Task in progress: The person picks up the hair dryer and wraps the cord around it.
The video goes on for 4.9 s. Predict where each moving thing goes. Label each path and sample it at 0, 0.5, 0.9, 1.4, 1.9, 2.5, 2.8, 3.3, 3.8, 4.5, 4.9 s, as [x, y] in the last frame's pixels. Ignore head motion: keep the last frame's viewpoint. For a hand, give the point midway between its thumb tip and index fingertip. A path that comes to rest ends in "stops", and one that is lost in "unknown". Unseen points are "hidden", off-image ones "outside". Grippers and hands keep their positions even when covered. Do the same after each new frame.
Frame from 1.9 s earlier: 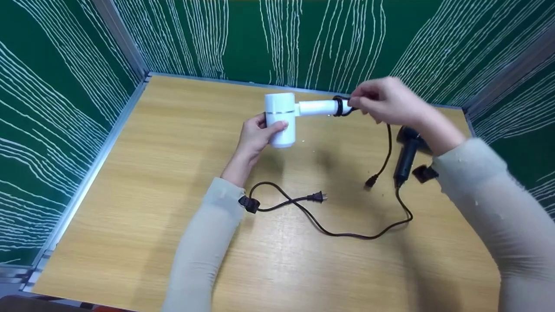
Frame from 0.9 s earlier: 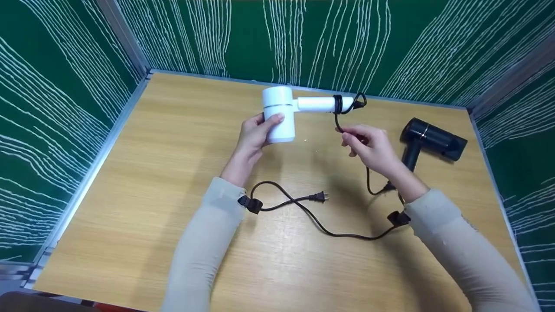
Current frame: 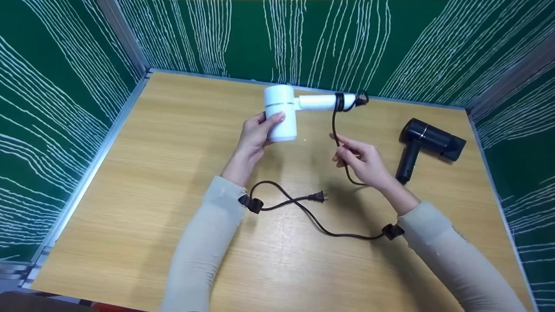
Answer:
white hair dryer: [297, 104] [291, 94] [295, 93] [305, 96] [313, 107] [311, 118] [307, 115] [299, 109] [297, 111] stops
left hand: [292, 111] [286, 102] [290, 100] [298, 104] [305, 114] [304, 122] [302, 119] [296, 114] [294, 116] stops
right hand: [346, 140] [345, 165] [348, 168] [353, 149] [369, 120] [382, 73] [379, 64] [365, 79] [360, 91] [352, 122] [348, 142]

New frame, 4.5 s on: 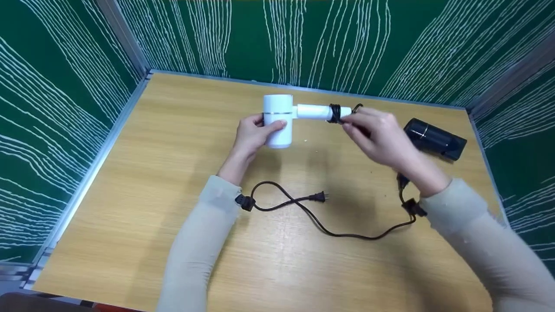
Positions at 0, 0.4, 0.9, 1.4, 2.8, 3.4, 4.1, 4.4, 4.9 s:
white hair dryer: [294, 113] [295, 112] [302, 110] [308, 114] [309, 120] [301, 112] [307, 113] [312, 114] [312, 128]
left hand: [292, 118] [291, 115] [296, 115] [302, 119] [305, 124] [298, 117] [302, 118] [305, 120] [304, 129]
right hand: [353, 123] [348, 143] [347, 144] [352, 137] [364, 100] [358, 118] [347, 138] [352, 141] [359, 144]

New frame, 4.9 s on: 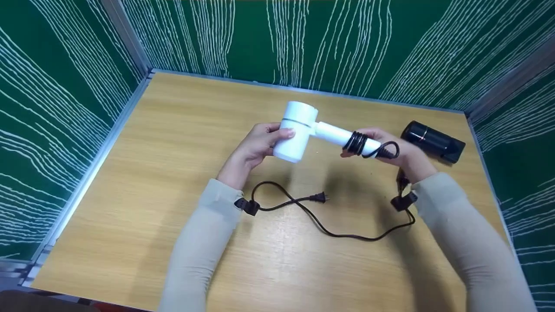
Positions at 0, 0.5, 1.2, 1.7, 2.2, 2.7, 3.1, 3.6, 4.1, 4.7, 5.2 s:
white hair dryer: [313, 129] [310, 140] [309, 141] [310, 145] [320, 131] [337, 106] [330, 108] [321, 113] stops
left hand: [306, 129] [304, 134] [304, 132] [306, 134] [298, 116] [294, 136] [292, 148] [293, 155] [297, 161] [300, 159] [306, 157]
right hand: [360, 145] [357, 146] [345, 163] [343, 166] [351, 157] [353, 132] [344, 130] [334, 132] [332, 139] [374, 133] [424, 148]

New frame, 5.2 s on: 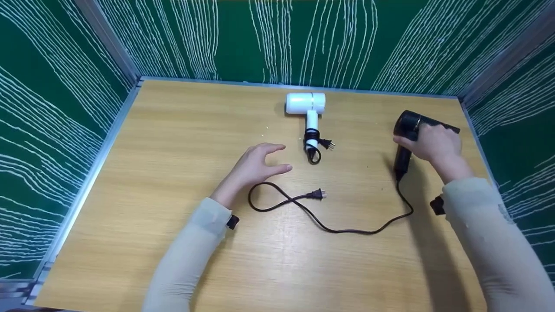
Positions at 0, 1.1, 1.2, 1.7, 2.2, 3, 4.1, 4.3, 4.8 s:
black hair dryer: [415, 128] [417, 132] [415, 130] [403, 125] [391, 112] [345, 134] [310, 147] [309, 148] [306, 149]
left hand: [299, 155] [297, 158] [297, 157] [301, 158] [308, 146] [304, 129] [305, 126] [308, 127] [316, 137]
right hand: [418, 137] [416, 153] [419, 152] [423, 147] [416, 135] [382, 149] [354, 156] [353, 157] [350, 157]

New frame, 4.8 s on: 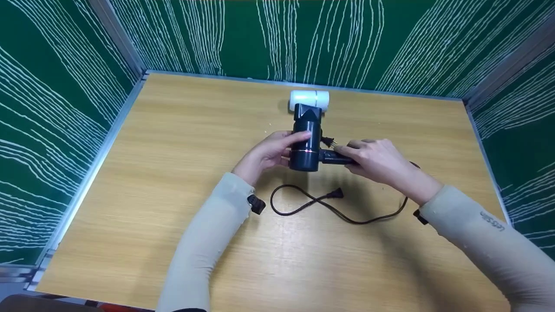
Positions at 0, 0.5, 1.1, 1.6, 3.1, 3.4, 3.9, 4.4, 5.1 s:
black hair dryer: [308, 146] [306, 145] [300, 142] [294, 138] [282, 125] [284, 127] [293, 136] [297, 138] [294, 135]
left hand: [319, 134] [318, 135] [310, 131] [304, 126] [291, 113] [292, 114] [302, 122] [307, 125] [302, 122]
right hand: [352, 155] [351, 156] [362, 149] [378, 146] [402, 163] [410, 155] [417, 132] [376, 123] [367, 148]

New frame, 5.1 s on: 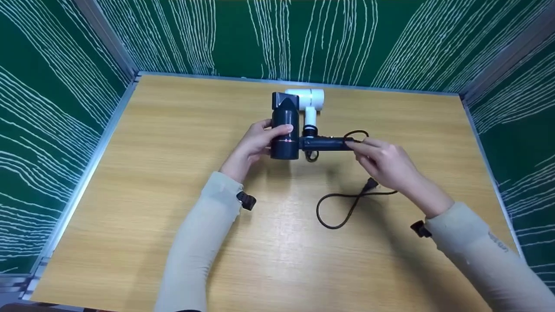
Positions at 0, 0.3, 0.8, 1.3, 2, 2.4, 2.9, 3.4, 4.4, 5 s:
black hair dryer: [289, 135] [287, 132] [287, 135] [290, 144] [282, 134] [278, 124] [278, 120] [278, 121] [280, 117] [290, 133]
left hand: [297, 122] [294, 119] [295, 122] [300, 129] [292, 121] [285, 112] [285, 107] [285, 107] [286, 105] [299, 119]
right hand: [362, 147] [364, 157] [365, 164] [371, 162] [363, 136] [358, 133] [355, 136] [357, 147] [363, 144] [370, 128]

